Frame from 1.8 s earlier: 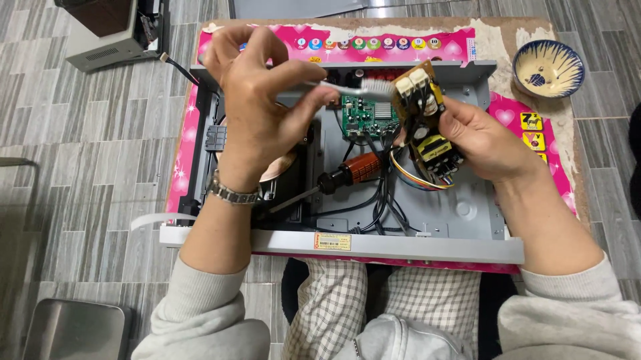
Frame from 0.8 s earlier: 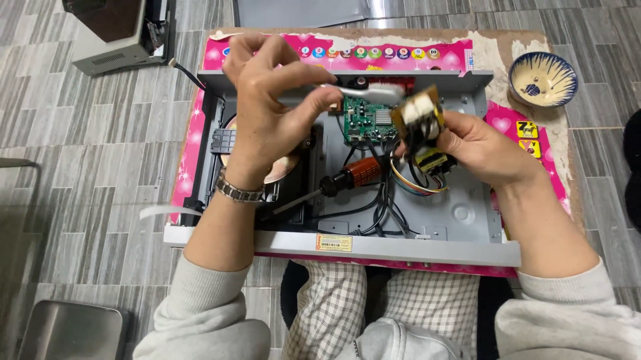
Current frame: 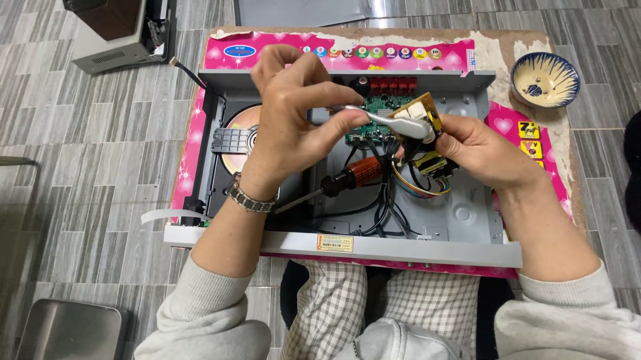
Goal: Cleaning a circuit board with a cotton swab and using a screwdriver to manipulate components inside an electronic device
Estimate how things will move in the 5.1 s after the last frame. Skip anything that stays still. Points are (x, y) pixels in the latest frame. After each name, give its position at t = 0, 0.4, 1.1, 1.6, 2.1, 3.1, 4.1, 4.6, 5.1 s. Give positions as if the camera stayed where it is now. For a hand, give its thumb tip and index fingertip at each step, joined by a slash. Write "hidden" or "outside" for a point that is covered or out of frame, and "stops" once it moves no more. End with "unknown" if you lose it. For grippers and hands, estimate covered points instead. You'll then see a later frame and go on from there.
grey-white toothbrush: (351, 110) (330, 98) (332, 117) (303, 98) (309, 102) (308, 102) (310, 109) (318, 111) (313, 110)
brown power supply circuit board: (425, 140) (427, 138) (423, 135) (422, 139) (417, 140) (419, 135) (417, 135) stops
left hand: (370, 117)/(358, 99) (357, 111)/(347, 96) (350, 119)/(377, 113) (347, 99)/(350, 91) (358, 101)/(358, 98) (360, 95)/(354, 93) (377, 99)/(366, 97) (388, 101)/(364, 109) (382, 99)/(360, 106)
right hand: (435, 142)/(406, 126) (435, 137)/(406, 126) (434, 138)/(413, 117) (432, 138)/(407, 123) (429, 140)/(405, 124) (427, 136)/(404, 121) (423, 135)/(405, 127) stops

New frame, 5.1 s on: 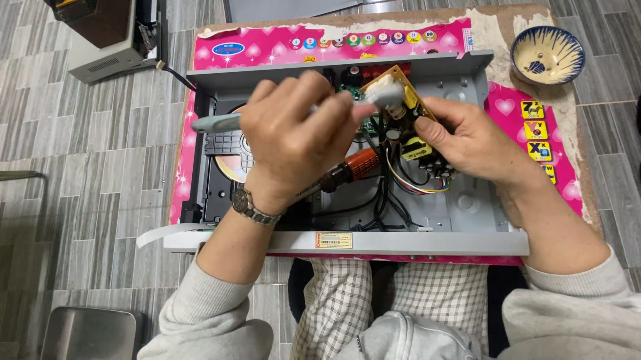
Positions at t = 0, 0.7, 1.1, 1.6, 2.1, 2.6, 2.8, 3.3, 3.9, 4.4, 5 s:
grey-white toothbrush: (298, 110) (303, 108) (314, 118) (369, 98) (407, 126) (411, 149) (433, 146) (563, 103) (489, 110) (491, 91) (495, 92)
brown power supply circuit board: (410, 124) (410, 122) (412, 123) (423, 115) (428, 110) (419, 114) (405, 111) (409, 112) (403, 120) (407, 118) (408, 116)
left hand: (369, 94)/(347, 102) (371, 86)/(349, 94) (380, 100)/(356, 103) (405, 99)/(410, 82) (356, 64)/(364, 64) (378, 80)/(395, 79) (367, 69)/(390, 63) (369, 68)/(392, 65) (368, 79)/(387, 76) (372, 76)/(389, 77) (367, 72)/(389, 71)
right hand: (416, 126)/(405, 124) (419, 121)/(402, 118) (419, 119)/(399, 111) (426, 111)/(410, 66) (471, 75)/(412, 77) (444, 98)/(402, 91) (470, 95)/(429, 72) (631, 20)/(561, 73) (452, 111)/(422, 89) (461, 99)/(439, 68) (476, 106)/(441, 84)

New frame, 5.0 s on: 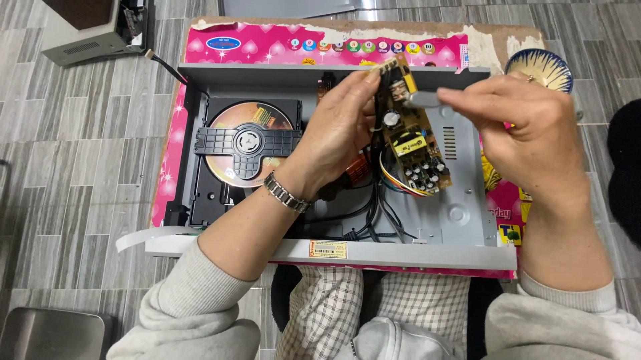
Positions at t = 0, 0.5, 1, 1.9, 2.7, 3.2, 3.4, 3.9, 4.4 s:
grey-white toothbrush: (496, 108) (511, 121) (512, 108) (503, 126) (513, 132) (516, 126) (519, 153) (511, 155) (509, 146)
brown power supply circuit board: (410, 125) (408, 126) (407, 126) (408, 124) (403, 124) (399, 121) stops
left hand: (373, 78)/(394, 78) (373, 79)/(391, 81) (377, 80)/(389, 82) (374, 79)/(389, 80) (372, 80)/(384, 81) (361, 71)/(381, 77) (356, 69)/(377, 70) (360, 74)/(379, 76) (360, 74)/(381, 76)
right hand: (476, 120)/(444, 96) (482, 135)/(448, 120) (472, 123)/(443, 119) (463, 132)/(436, 111) (487, 147)/(448, 125) (497, 137)/(463, 110) (499, 164)/(454, 150) (479, 161)/(445, 145) (478, 156)/(446, 137)

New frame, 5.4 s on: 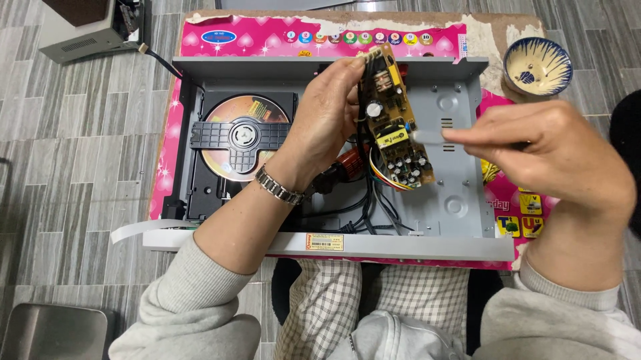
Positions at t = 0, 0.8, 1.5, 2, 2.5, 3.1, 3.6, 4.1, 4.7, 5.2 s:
grey-white toothbrush: (511, 145) (523, 141) (522, 152) (532, 158) (525, 154) (527, 146) (518, 171) (493, 161) (497, 151) (494, 135)
brown power supply circuit board: (394, 118) (393, 121) (393, 120) (393, 120) (393, 123) (391, 119) (388, 117) (386, 123) (386, 126) (380, 124)
left hand: (358, 65)/(378, 71) (361, 69)/(379, 76) (357, 71)/(377, 73) (356, 70)/(378, 74) (359, 72)/(380, 78) (352, 65)/(368, 78) (344, 66)/(364, 77) (350, 73)/(368, 80) (350, 77)/(370, 83) (337, 74)/(357, 86)
right hand: (477, 155)/(446, 139) (484, 151)/(459, 130) (487, 164)/(455, 151) (506, 171)/(471, 156) (496, 163)/(464, 144) (495, 157)/(474, 138) (485, 173)/(466, 153) (472, 165)/(444, 146) (471, 150)/(459, 133) (476, 139)/(460, 122)

